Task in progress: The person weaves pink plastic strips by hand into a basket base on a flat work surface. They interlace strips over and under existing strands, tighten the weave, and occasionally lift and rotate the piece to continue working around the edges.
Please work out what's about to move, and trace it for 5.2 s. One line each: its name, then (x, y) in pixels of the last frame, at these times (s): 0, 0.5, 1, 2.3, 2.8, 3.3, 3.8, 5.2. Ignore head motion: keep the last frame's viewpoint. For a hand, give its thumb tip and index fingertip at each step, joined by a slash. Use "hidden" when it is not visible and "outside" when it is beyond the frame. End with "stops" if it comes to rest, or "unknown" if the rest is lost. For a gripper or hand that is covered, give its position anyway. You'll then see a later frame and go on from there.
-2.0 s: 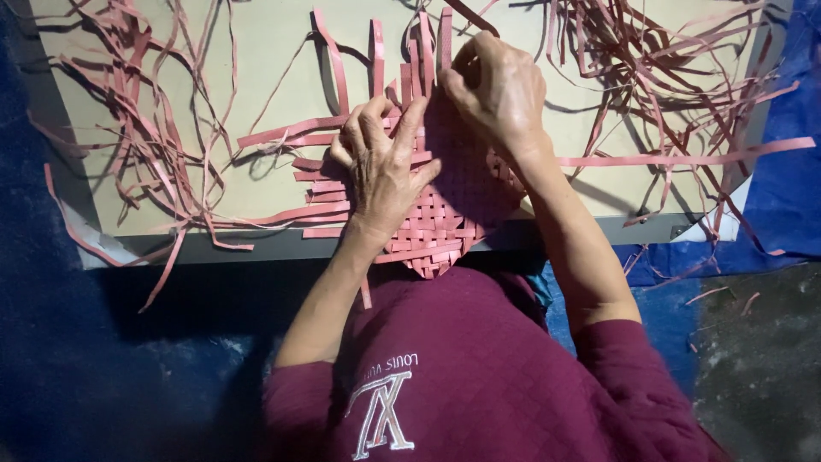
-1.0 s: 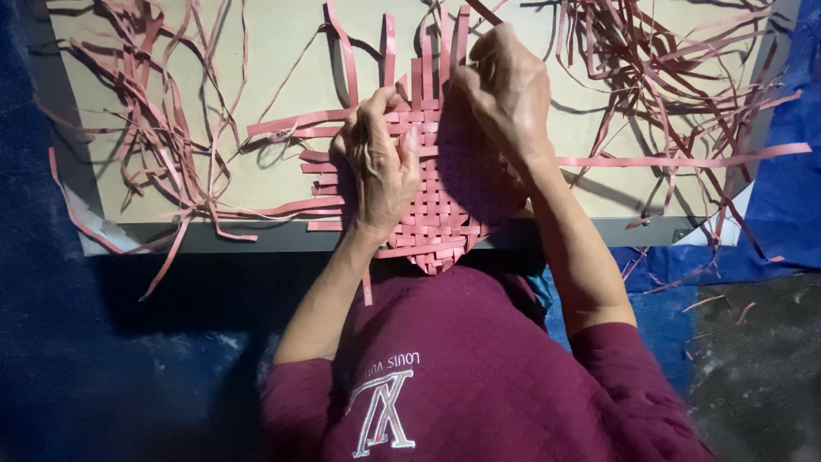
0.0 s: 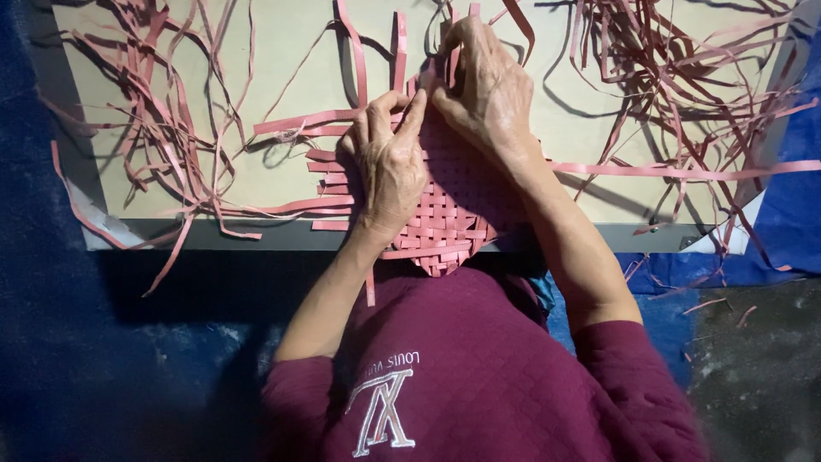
woven pink basket base: (434, 186) (440, 183) (457, 184) (456, 181) (460, 182) (461, 188) (451, 184) (451, 184)
pink plastic strip: hidden hidden hidden hidden hidden hidden (433, 177) (426, 208)
left hand: (409, 135)/(425, 90) (392, 119)/(402, 98) (440, 127)/(430, 111) (438, 129)/(441, 102) (447, 128)/(448, 102) (451, 142)/(433, 103) (428, 167)/(454, 167) (341, 148)/(351, 146)
right hand: (435, 71)/(456, 49) (569, 19)/(567, 10) (656, 84)/(656, 80) unknown

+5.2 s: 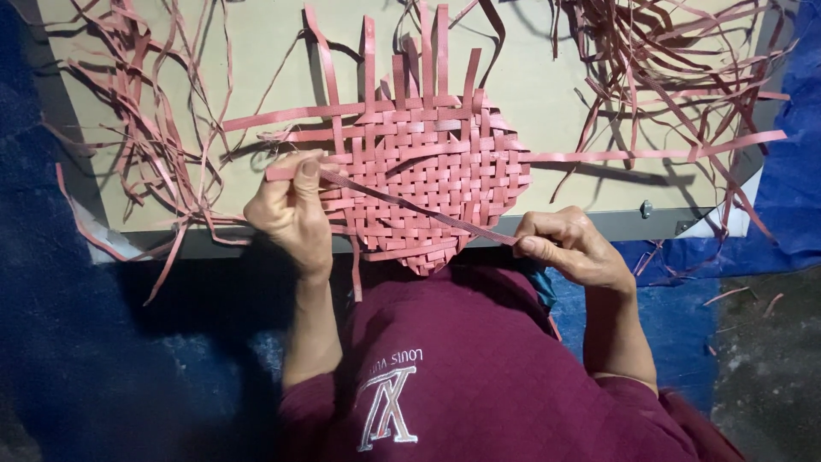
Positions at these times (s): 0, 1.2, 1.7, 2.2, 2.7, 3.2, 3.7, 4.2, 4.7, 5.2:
pink plastic strip: (404, 205) (554, 50) (528, 41) (552, 39) (614, 45) (530, 50) (503, 56) (479, 43) (489, 42) (487, 47)
left hand: (317, 152)/(327, 151) (423, 120)/(465, 84) (428, 121)/(470, 88) (439, 124)/(472, 95) (436, 125)/(475, 108) (451, 126)/(475, 108) (442, 128)/(467, 112) (435, 136)/(472, 107) (443, 129)/(478, 106) (444, 133)/(476, 109)
right hand: (515, 242)/(524, 262) (536, 63)/(545, 60) (512, 51)/(518, 40) (511, 80)/(517, 66) (558, 72)/(570, 75) (498, 76)/(514, 72) (501, 97)/(496, 98) (478, 55)/(488, 65) (486, 58)/(494, 79) (485, 69)/(502, 96)

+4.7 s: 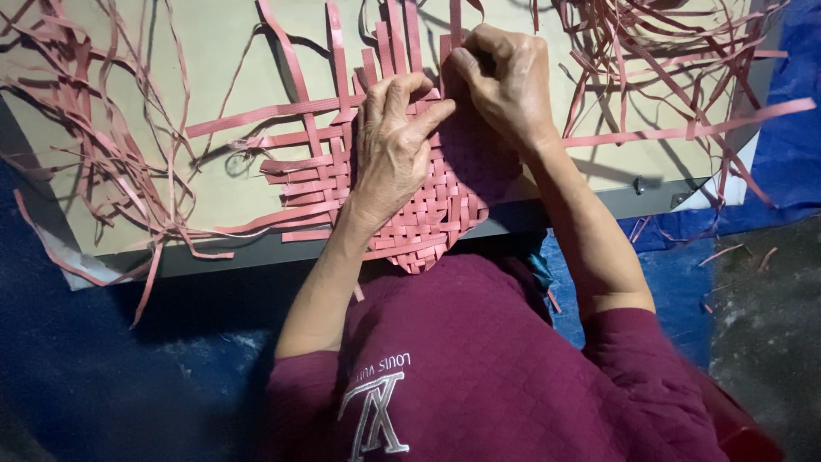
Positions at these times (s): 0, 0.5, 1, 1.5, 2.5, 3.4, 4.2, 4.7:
left hand: (415, 127)/(450, 100) (416, 130)/(448, 103) (417, 125)/(450, 91) (420, 129)/(446, 94) (429, 96)/(426, 102) (407, 111)/(415, 83) (443, 51)/(434, 28) (427, 50)/(442, 31)
right hand: (454, 47)/(464, 69) (454, 57)/(475, 86) (479, 19)/outside (480, 68)/(486, 62) (495, 117)/(485, 94) (486, 117)/(467, 87) (485, 88)/(479, 82) (505, 75)/(501, 53)

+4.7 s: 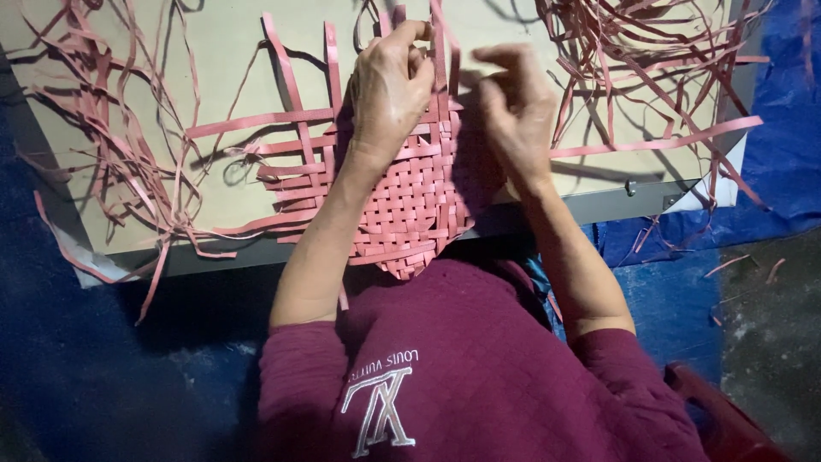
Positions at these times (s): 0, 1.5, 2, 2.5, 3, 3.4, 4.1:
woven pink basket base: (410, 184) (410, 184) (410, 184) (410, 184) (410, 184) (404, 182) (391, 185)
left hand: (418, 59)/(432, 41) (386, 22)/(399, 14) (385, 23)/(399, 16) (387, 27)/(397, 17) (389, 38)/outside (402, 46)/outside (292, 233)/(285, 204)
right hand: (489, 79)/(484, 59) (546, 70)/(552, 58) (542, 72)/(548, 59) (539, 73)/(542, 62) (479, 83)/(478, 59) (466, 74)/(464, 77) (462, 98)/(475, 81)

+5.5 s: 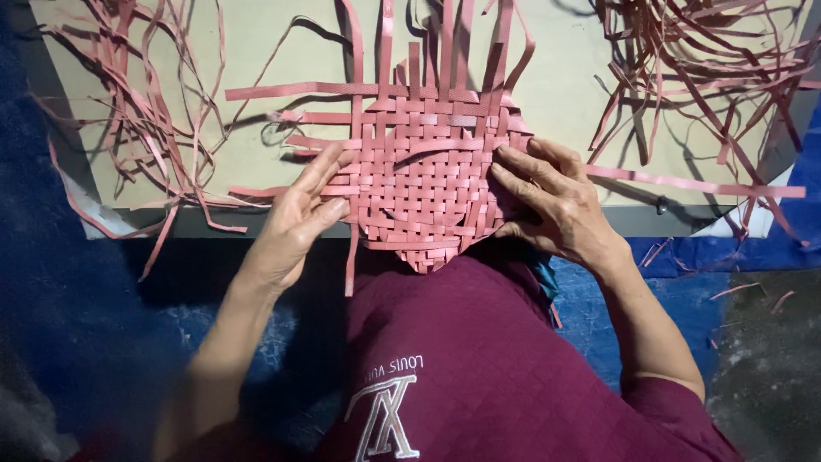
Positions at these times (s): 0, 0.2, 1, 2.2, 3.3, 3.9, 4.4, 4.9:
woven pink basket base: (436, 175) (434, 174) (441, 160) (445, 170) (452, 170) stops
left hand: (348, 205)/(338, 140) (366, 215)/(349, 150) (347, 209)/(359, 150) (343, 220)/(368, 171) (492, 50)/(507, 21) (470, 78)/(491, 38) (470, 80)/(483, 37) (475, 80)/(490, 38)
right hand: (489, 237)/(489, 170) (491, 235)/(490, 170) (524, 108)/(564, 57) (517, 76)/(540, 64) (532, 77)/(546, 68) (579, 81)/(571, 41) (561, 82)/(562, 53) (595, 63)/(596, 39)

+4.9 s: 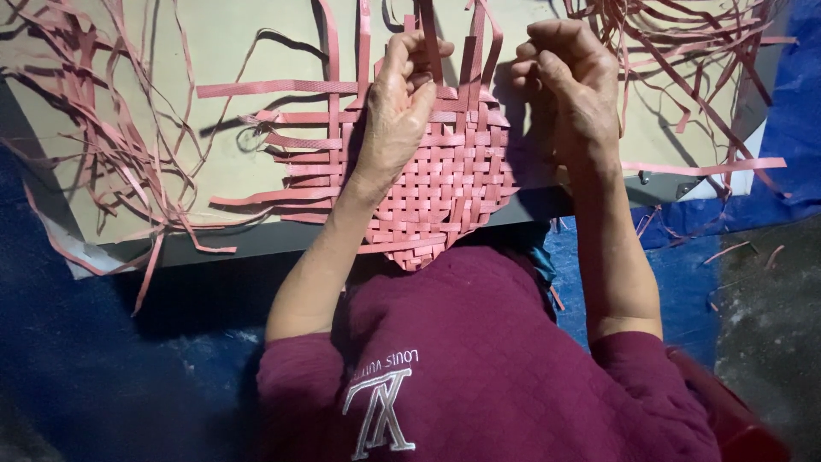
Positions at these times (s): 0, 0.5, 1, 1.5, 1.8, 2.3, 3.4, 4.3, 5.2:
left hand: (427, 83)/(434, 41) (426, 83)/(436, 42) (415, 91)/(436, 78) (418, 93)/(442, 84) (436, 96)/(433, 68) (424, 93)/(431, 89) (424, 91)/(430, 83) (327, 97)/(333, 80) (331, 102)/(278, 69)
right hand: (535, 55)/(533, 31) (530, 57)/(533, 32) (480, 71)/(477, 74) (469, 87)/(454, 74) (460, 89)/(457, 81) (543, 70)/(522, 42) (485, 59)/(457, 46) (491, 91)/(467, 64) (470, 74)/(486, 41)

